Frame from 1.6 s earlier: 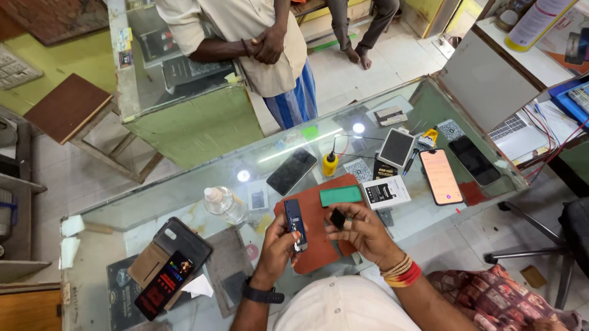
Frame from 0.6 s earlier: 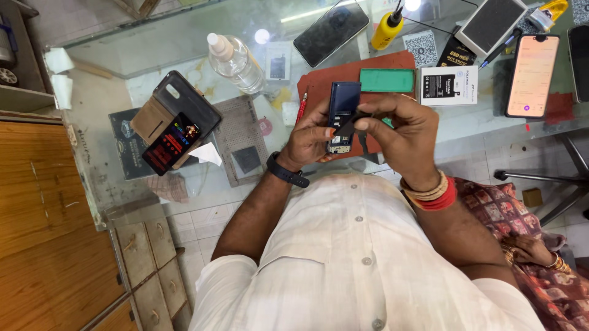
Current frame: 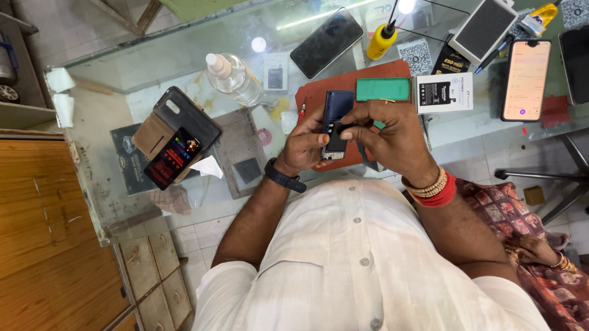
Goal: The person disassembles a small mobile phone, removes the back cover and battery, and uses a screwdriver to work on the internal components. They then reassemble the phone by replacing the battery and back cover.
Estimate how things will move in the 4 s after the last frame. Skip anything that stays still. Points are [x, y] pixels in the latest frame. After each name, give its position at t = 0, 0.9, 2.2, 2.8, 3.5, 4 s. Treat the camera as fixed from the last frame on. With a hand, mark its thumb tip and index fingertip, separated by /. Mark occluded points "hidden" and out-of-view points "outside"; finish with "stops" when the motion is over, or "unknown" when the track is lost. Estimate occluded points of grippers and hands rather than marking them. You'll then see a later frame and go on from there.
dark blue keypad phone: [337, 124] [351, 129] [351, 125] [351, 126] [356, 127] [368, 102]
small black phone battery: [338, 138] [352, 142] [350, 138] [351, 136] [352, 144] hidden
left hand: [324, 136]/[346, 106] [337, 136]/[360, 108] [335, 130]/[363, 108] [337, 126]/[361, 109] [335, 133]/[358, 121] [375, 120]/[361, 116]
right hand: [343, 135]/[346, 123] [359, 133]/[365, 122] [360, 123]/[361, 120] [344, 172]/[359, 121] [345, 170]/[350, 137] [362, 144]/[371, 118]

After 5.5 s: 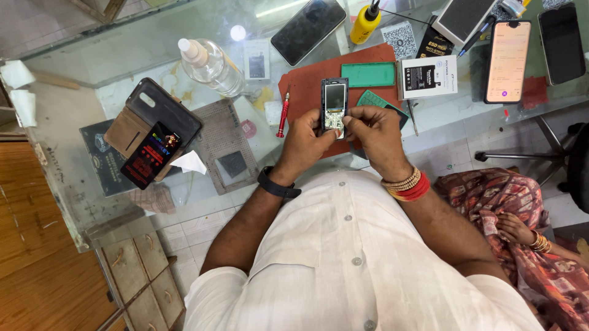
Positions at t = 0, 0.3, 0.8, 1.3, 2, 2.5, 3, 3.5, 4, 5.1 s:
dark blue keypad phone: [334, 109] [330, 112] [302, 121] [307, 117] [276, 119] [247, 136] [243, 139] [265, 131] [282, 126] [283, 117]
yellow bottle with black nozzle: [365, 24] [365, 24] [365, 24] [365, 24] [365, 24] [365, 24] [365, 24] [365, 24] [365, 24] outside
left hand: [338, 130]/[337, 121] [337, 136]/[333, 122] [311, 143]/[308, 131] [320, 138]/[316, 128] [290, 139]/[285, 128] [259, 157]/[257, 146] [256, 160]/[253, 150] [275, 151]/[273, 142] [292, 147]/[287, 138] [295, 139]/[291, 131]
right hand: [346, 119]/[342, 117] [340, 121]/[338, 124] [314, 130]/[317, 133] [318, 124]/[321, 128] [291, 128]/[295, 131] [260, 145]/[267, 146] [257, 149]/[263, 151] [282, 141]/[282, 138] [350, 44]/[384, 8] outside

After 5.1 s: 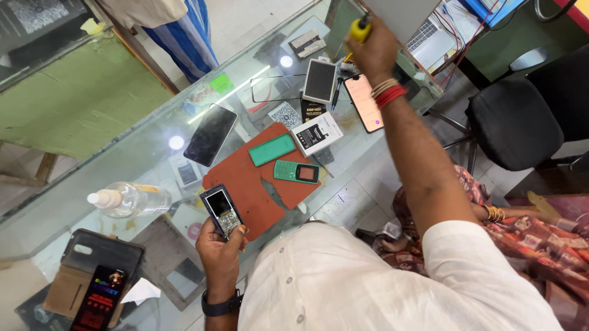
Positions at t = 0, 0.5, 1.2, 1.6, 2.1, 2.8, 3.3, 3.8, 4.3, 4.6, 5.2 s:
dark blue keypad phone: [223, 212] [240, 183] [249, 177] [246, 179] [263, 164] [269, 162] [276, 153] [259, 165] stops
yellow bottle with black nozzle: [359, 33] [382, 27] stops
left hand: [242, 226]/[236, 221] [259, 194]/[254, 190] [267, 190]/[260, 186] [264, 190]/[257, 185] [279, 178]/[272, 172] [282, 179]/[275, 167] [285, 171]/[280, 162] [273, 180]/[268, 171] stops
right hand: [337, 28]/[359, 12] [363, 15]/[385, 3] [377, 137]/[392, 122] [374, 142]/[389, 123] [351, 138]/[350, 133] [282, 171]/[275, 167] [286, 162]/[286, 160] [275, 172]/[275, 169] stops

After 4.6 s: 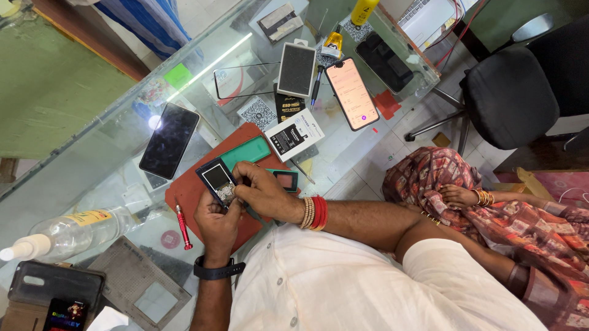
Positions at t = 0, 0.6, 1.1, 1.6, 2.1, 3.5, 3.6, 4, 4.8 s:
dark blue keypad phone: [219, 183] [218, 184] [217, 184] [214, 185] [215, 183] [227, 170] stops
left hand: [239, 196]/[232, 190] [239, 197]/[232, 191] [238, 197]/[232, 192] [236, 197]/[228, 193] [237, 196]/[229, 190] [247, 190]/[238, 180] [249, 189]/[239, 182] [247, 187]/[238, 176] [245, 185]/[235, 176]
right hand: [238, 190]/[239, 187] [238, 190]/[239, 187] [237, 190]/[240, 186] [307, 148]/[311, 137] [352, 144]/[369, 139] [275, 164]/[269, 156] [259, 165]/[262, 169] [251, 165]/[244, 160] [241, 171]/[240, 171]

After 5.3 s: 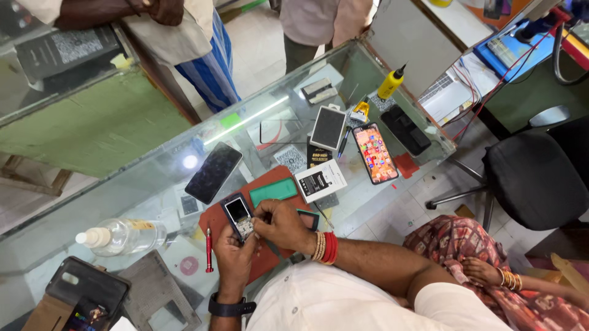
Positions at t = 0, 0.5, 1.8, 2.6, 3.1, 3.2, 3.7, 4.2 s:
right hand: [254, 221]/[257, 221] [253, 221]/[256, 221] [250, 219]/[255, 219] [254, 220]/[255, 218] [250, 213]/[256, 217] [250, 213]/[256, 217] [251, 212]/[255, 215] [277, 199]/[276, 200]

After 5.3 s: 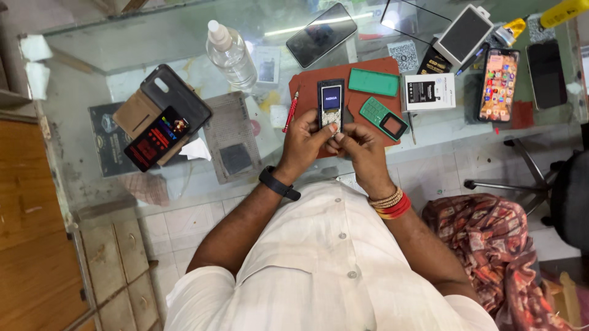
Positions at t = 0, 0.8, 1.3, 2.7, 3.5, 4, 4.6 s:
dark blue keypad phone: [330, 107] [330, 130] [317, 122] [308, 118] stops
left hand: [334, 126]/[334, 122] [299, 150]/[301, 143] [219, 92]/[250, 94] outside/[60, 251] [11, 316]/[60, 245] [43, 321]/[98, 237] [110, 285]/[164, 189]
right hand: [339, 136]/[333, 134] [338, 152]/[333, 152] [329, 139]/[330, 135] [235, 182]/[236, 167] [217, 203]/[225, 172] [216, 217]/[227, 174] [246, 177]/[250, 160]

